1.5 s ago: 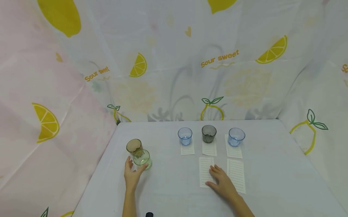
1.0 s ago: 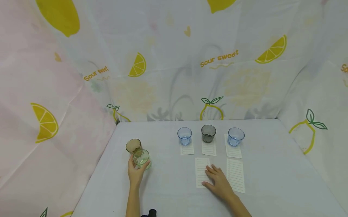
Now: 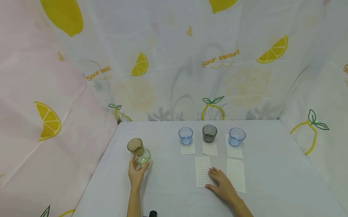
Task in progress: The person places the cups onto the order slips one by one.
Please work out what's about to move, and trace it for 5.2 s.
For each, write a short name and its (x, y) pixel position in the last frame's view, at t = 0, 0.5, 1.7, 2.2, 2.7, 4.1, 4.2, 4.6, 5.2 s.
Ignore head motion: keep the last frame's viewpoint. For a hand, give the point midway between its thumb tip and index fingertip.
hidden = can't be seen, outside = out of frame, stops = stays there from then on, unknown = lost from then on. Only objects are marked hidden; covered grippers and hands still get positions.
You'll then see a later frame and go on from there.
green glass cup: (143, 158) (143, 158) (175, 154) (187, 154) (194, 155) (204, 161) stops

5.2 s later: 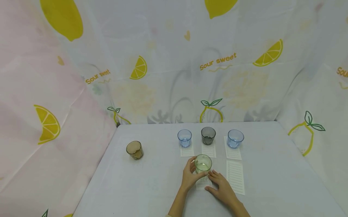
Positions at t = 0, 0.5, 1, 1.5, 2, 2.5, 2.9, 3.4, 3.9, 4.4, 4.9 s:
amber glass cup: (135, 150) (135, 150) (135, 150) (135, 150) (135, 150) (134, 149) (134, 149) (134, 149) (139, 150) (149, 148) (160, 145)
left hand: (199, 165) (196, 165) (177, 162) (145, 157) (132, 154) (129, 151) (129, 149) (129, 149) (134, 150) (142, 148) (153, 145)
right hand: (204, 183) (204, 183) (204, 183) (212, 180) (231, 180) (234, 184) stops

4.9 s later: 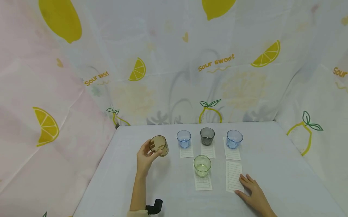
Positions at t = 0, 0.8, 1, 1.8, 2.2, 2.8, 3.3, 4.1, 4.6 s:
amber glass cup: (159, 146) (178, 141) (184, 141) (209, 146) (217, 149) (230, 157) (234, 162) (233, 163) (234, 165)
left hand: (152, 146) (172, 141) (178, 141) (203, 146) (212, 150) (226, 157) (230, 161) (229, 163) (229, 165)

